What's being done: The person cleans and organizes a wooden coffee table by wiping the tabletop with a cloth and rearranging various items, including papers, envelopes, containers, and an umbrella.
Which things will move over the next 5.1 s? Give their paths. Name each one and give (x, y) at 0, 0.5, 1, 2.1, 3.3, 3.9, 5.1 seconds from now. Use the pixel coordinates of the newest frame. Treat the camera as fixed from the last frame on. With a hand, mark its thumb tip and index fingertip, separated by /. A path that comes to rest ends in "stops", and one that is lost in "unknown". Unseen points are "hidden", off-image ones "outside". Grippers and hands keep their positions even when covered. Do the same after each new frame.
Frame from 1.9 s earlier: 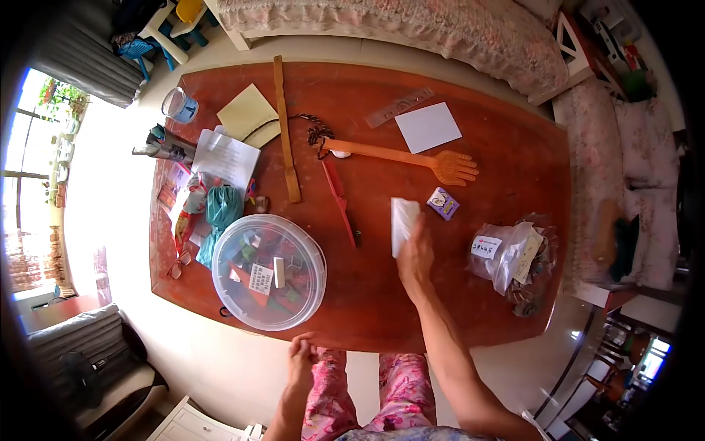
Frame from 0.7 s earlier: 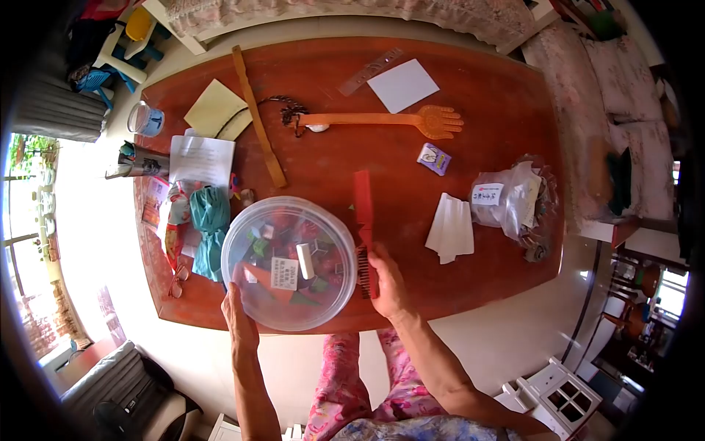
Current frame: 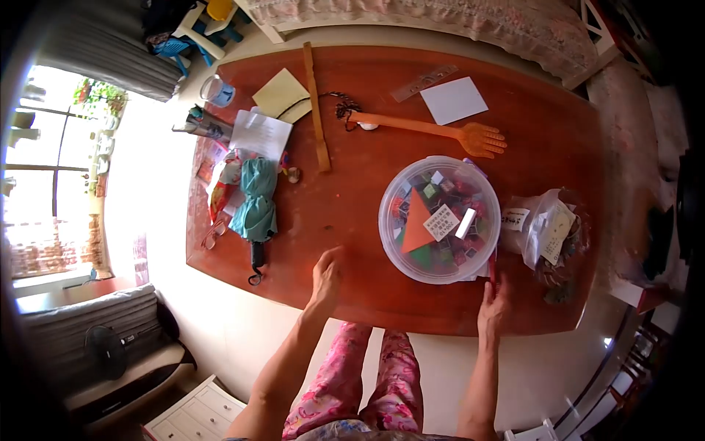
red comb: (492, 265) (481, 277) stops
grey wiping cloth: (559, 293) (561, 286) (563, 280) (432, 286) (315, 223) (301, 231) (291, 299)
left hand: (339, 247)/(346, 242) (289, 235)/(285, 227) (313, 223)/(312, 218) (288, 299)/(292, 298) (252, 284)/(257, 285) (275, 285)/(281, 290) (298, 302)/(307, 306)
right hand: (486, 285)/(493, 276) (459, 310)/(469, 300) (554, 279)/(569, 276) (417, 295)/(428, 282) (322, 231)/(320, 216) (313, 236)/(299, 223) (302, 314)/(291, 304)

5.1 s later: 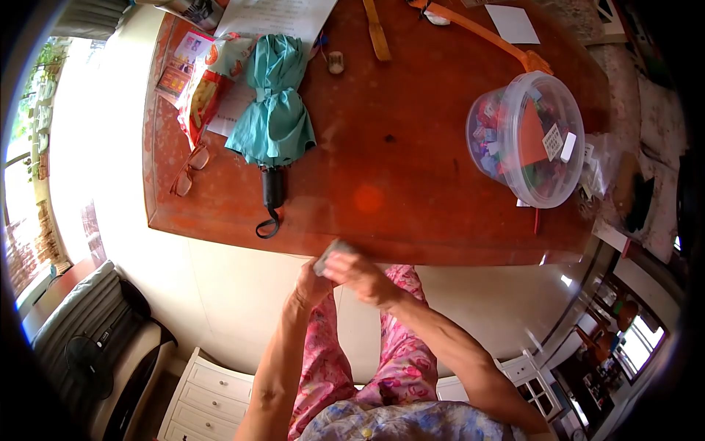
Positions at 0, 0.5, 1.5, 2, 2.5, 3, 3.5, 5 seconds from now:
grey wiping cloth: (332, 257) (324, 217) (466, 230) (307, 253) (318, 208) (298, 237) stops
teal folding umbrella: (273, 110) (273, 110) (273, 110) (273, 110) (273, 110) (272, 89) (450, 114) (456, 109)
red and white snack bag: (211, 86) (211, 86) (211, 86) (211, 86) (211, 86) (212, 79) (270, 72) (369, 108)
left hand: (325, 257)/(338, 260) (262, 253)/(263, 280) (275, 257)/(287, 261) (255, 249)/(270, 259) (236, 199)/(236, 198) (210, 124)/(179, 107) (250, 128)/(230, 130) (147, 147)/(152, 151)
right hand: (350, 276)/(333, 265) (319, 247)/(312, 227) (476, 247)/(483, 234) (327, 266)/(322, 256) (315, 232)/(312, 215) (255, 122)/(301, 72) (445, 132)/(479, 106) (253, 38)/(257, 27)

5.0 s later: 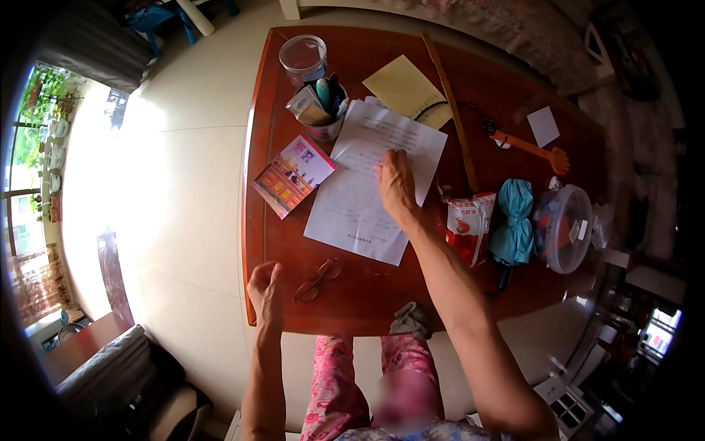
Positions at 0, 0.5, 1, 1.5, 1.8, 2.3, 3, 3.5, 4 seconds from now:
large white written sheet: (372, 182) (383, 180) (491, 204) (576, 227) (576, 220) stops
pink picture leaflet: (293, 175) (294, 177) (287, 176) (403, 220) (514, 229) (576, 223) (569, 220) (571, 221) (585, 222)
left hand: (277, 264)/(276, 265) (279, 188)/(260, 170) (275, 202)/(264, 208) (390, 256)/(386, 258) (502, 259)/(497, 262) (568, 239)/(552, 242) (511, 251)/(513, 254) (437, 284)/(441, 277) (428, 292)/(429, 284)
right hand: (382, 168)/(386, 160) (418, 202)/(437, 202) (528, 218)/(530, 227) (595, 240)/(595, 240) (596, 245)/(599, 231) (594, 234)/(599, 221) (573, 243)/(586, 244) (576, 248)/(581, 248) (590, 251)/(587, 253)

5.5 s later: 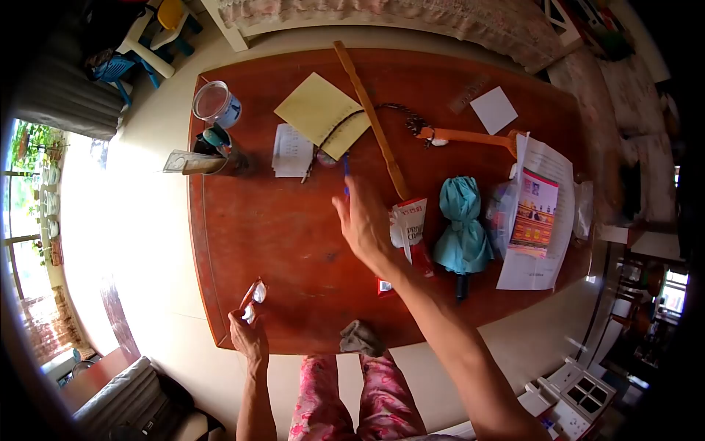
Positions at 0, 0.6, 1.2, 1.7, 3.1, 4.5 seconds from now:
red-framed eyeglasses: (253, 301) (252, 297) (246, 284) (232, 276) (321, 269) (316, 286)
multicoloured utility knife: (347, 174) (453, 180) (442, 160) stops
yellow envelope: (322, 115) (322, 115) (321, 110) (345, 115) (549, 212) (540, 199)
left hand: (261, 317)/(243, 313) (258, 314)/(243, 309) (259, 299)/(248, 303) (246, 290)/(240, 296) (328, 291)/(324, 301) (327, 306)/(327, 314)
right hand: (338, 200)/(351, 180) (432, 176)/(445, 161) (319, 151)/(329, 123) (349, 132)/(356, 134) (567, 237)/(578, 227) (352, 215)/(356, 185)

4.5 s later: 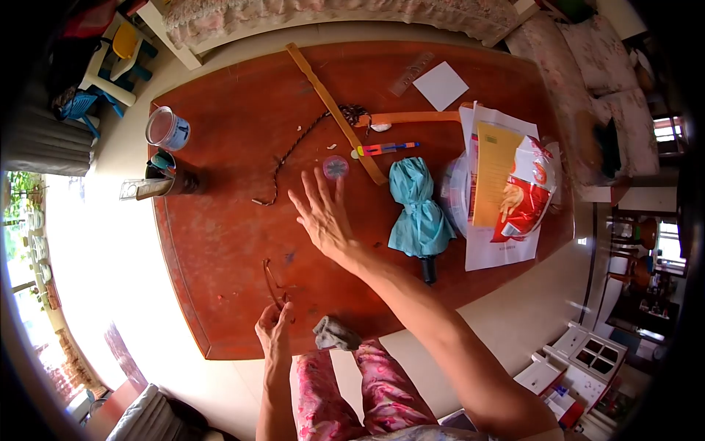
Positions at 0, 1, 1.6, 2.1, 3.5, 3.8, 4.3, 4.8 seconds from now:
red-framed eyeglasses: (274, 287) (248, 288) (276, 255) (303, 250) stops
small round clear purple case: (335, 168) (405, 191) (402, 183) (391, 219) (370, 258) (390, 260) stops
long flat wooden stick: (336, 112) (336, 112) (336, 112) (336, 112) (336, 112) (336, 112) (359, 107) (442, 140)
orange hand-shaped back scratcher: (416, 117) (416, 117) (416, 117) (416, 117) (416, 117) (416, 117) (416, 117) (447, 123)
left hand: (288, 304)/(290, 312) (260, 302)/(263, 309) (286, 285)/(280, 286) (310, 274)/(308, 266) (319, 274)/(328, 273) (285, 272)/(299, 264) (259, 265)/(279, 262) (256, 240)/(265, 236)
right hand: (299, 214)/(297, 185) (391, 184)/(383, 171) (378, 193)/(381, 178) (374, 229)/(353, 203) (366, 253)/(363, 247) (341, 200)/(346, 182) (346, 183)/(347, 172) (405, 202)/(411, 193)

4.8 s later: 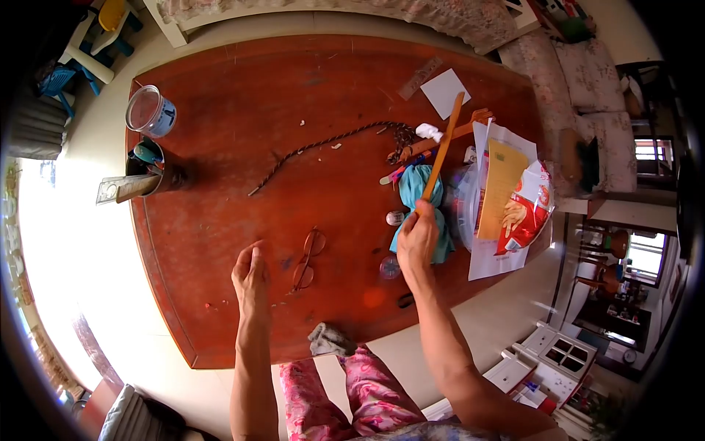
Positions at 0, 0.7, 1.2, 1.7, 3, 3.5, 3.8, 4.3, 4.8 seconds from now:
grey wiping cloth: (331, 341) (331, 341) (331, 341) (322, 339) (342, 80) (254, 167) (319, 49) (367, 53) (213, 199)
red-framed eyeglasses: (308, 259) (308, 259) (312, 264) (381, 230) (381, 230) (381, 230) (381, 230) (381, 230) hidden
dark braided cord: (328, 140) (364, 106) (404, 129) stops
left hand: (255, 248)/(263, 244) (240, 295)/(248, 291) (246, 312)/(254, 308) (236, 331)/(236, 336) (206, 249)/(182, 251) stops
right hand: (414, 212)/(420, 203) (383, 126)/(383, 115) (312, 255)/(320, 242) (334, 352)/(327, 329) (350, 96)/(343, 81) (274, 174)/(261, 172) (324, 58)/(322, 49) (371, 70)/(368, 59) (234, 202)/(227, 199)

